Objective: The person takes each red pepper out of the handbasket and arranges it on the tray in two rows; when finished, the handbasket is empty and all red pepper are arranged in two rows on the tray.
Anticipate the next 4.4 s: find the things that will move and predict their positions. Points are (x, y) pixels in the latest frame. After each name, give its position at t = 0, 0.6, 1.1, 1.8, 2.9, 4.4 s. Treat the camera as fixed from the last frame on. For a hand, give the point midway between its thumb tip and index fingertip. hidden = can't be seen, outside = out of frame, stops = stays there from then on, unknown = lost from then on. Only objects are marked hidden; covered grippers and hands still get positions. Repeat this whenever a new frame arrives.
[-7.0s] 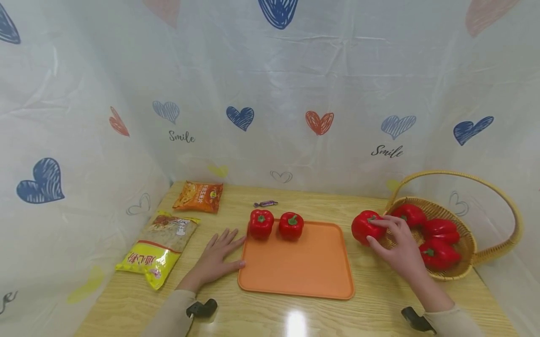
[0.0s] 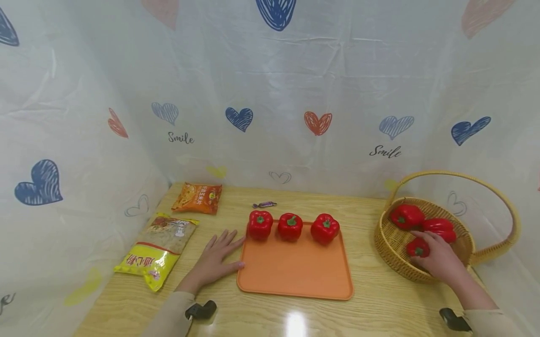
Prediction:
red bell pepper: (420, 250) (417, 248) (416, 245) (416, 243) (420, 239) (419, 238)
right hand: (413, 249) (413, 247) (413, 247) (413, 243) (417, 238) (417, 238)

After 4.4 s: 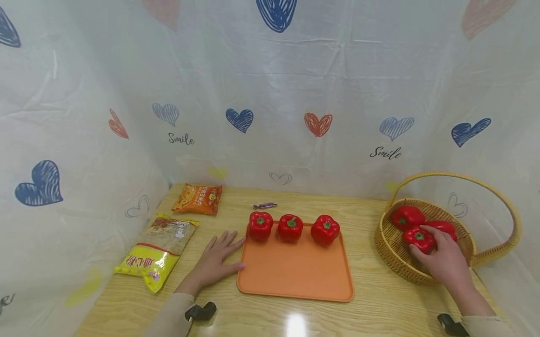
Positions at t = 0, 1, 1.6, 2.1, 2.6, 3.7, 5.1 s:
red bell pepper: (419, 240) (416, 238) (414, 239) (410, 239) (407, 239) (384, 245) (335, 255)
right hand: (417, 239) (415, 237) (413, 239) (409, 238) (406, 239) (382, 244) (333, 254)

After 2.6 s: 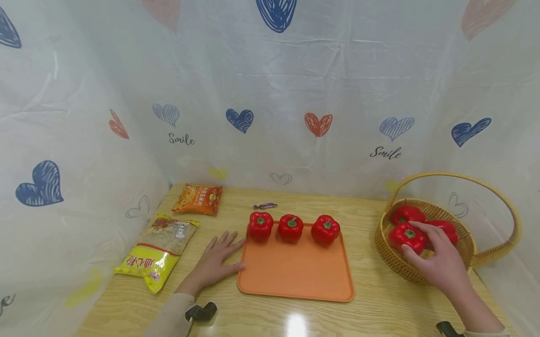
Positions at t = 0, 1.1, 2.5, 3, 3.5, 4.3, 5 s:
red bell pepper: (408, 239) (384, 245) (335, 255) (320, 256) (307, 255) (280, 252) (263, 253)
right hand: (407, 238) (383, 244) (333, 254) (317, 257) (303, 256) (276, 254) (259, 253)

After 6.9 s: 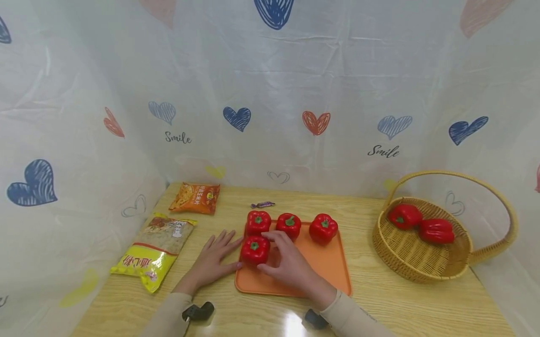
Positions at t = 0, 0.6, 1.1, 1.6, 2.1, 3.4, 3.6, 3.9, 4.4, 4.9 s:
right hand: (256, 253) (268, 254) (286, 253) (305, 250) (326, 249) (386, 232) (392, 228) (399, 222) (403, 215) (405, 212)

